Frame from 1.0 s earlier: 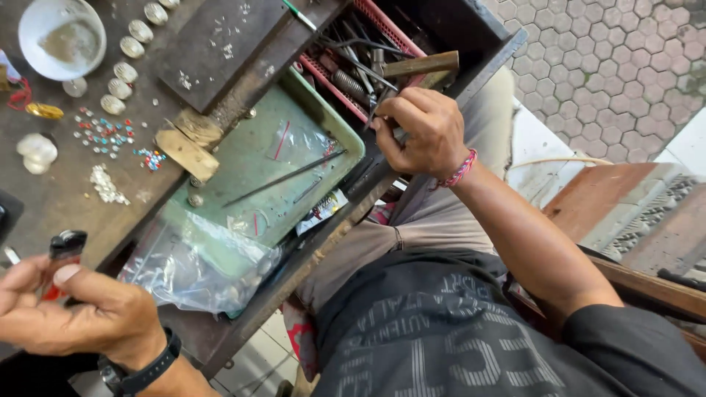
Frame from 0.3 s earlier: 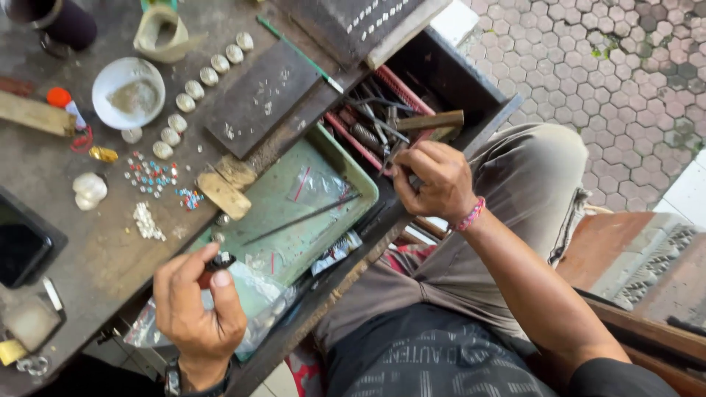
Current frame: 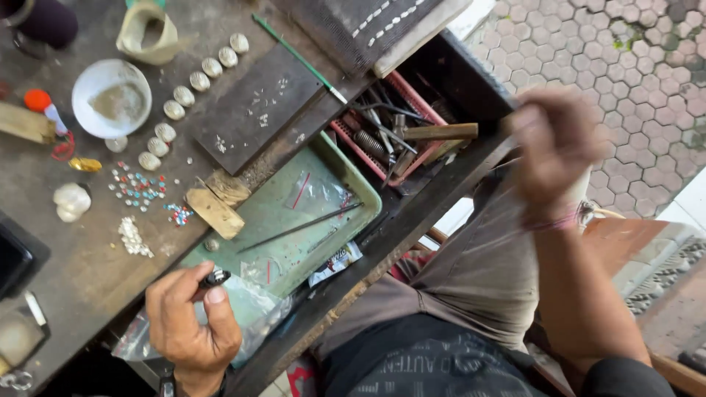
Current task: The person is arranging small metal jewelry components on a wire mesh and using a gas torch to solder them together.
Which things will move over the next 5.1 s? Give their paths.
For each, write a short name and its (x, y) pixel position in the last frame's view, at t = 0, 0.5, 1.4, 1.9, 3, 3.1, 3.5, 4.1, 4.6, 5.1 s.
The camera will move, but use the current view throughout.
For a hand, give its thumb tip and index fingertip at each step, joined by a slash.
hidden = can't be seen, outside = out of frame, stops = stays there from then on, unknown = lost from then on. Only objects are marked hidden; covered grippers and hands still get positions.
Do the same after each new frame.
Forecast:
red cigarette lighter: (210, 283) (266, 246) (333, 193) (367, 136) (371, 115) (369, 108) (379, 95) (381, 95) (297, 182) (88, 321)
black curved gas torch with hose: hidden hidden (606, 35) (589, 135) (500, 114) (487, 118) (486, 116) (491, 114) (561, 99) (539, 140)
left hand: (209, 288)/(204, 264) (266, 245)/(260, 231) (344, 198)/(346, 183) (367, 146)/(381, 136) (344, 80)/(394, 119) (339, 67)/(393, 121) (346, 56)/(403, 113) (362, 73)/(401, 111) (279, 175)/(310, 169) (87, 322)/(72, 329)
right hand: (517, 108)/(513, 97) outside (626, 17)/(594, 31) (535, 138)/(528, 129) (471, 155)/(484, 144) (468, 156)/(477, 146) (476, 150)/(473, 136) (478, 150)/(471, 136) (506, 138)/(495, 126) (505, 135)/(496, 126)

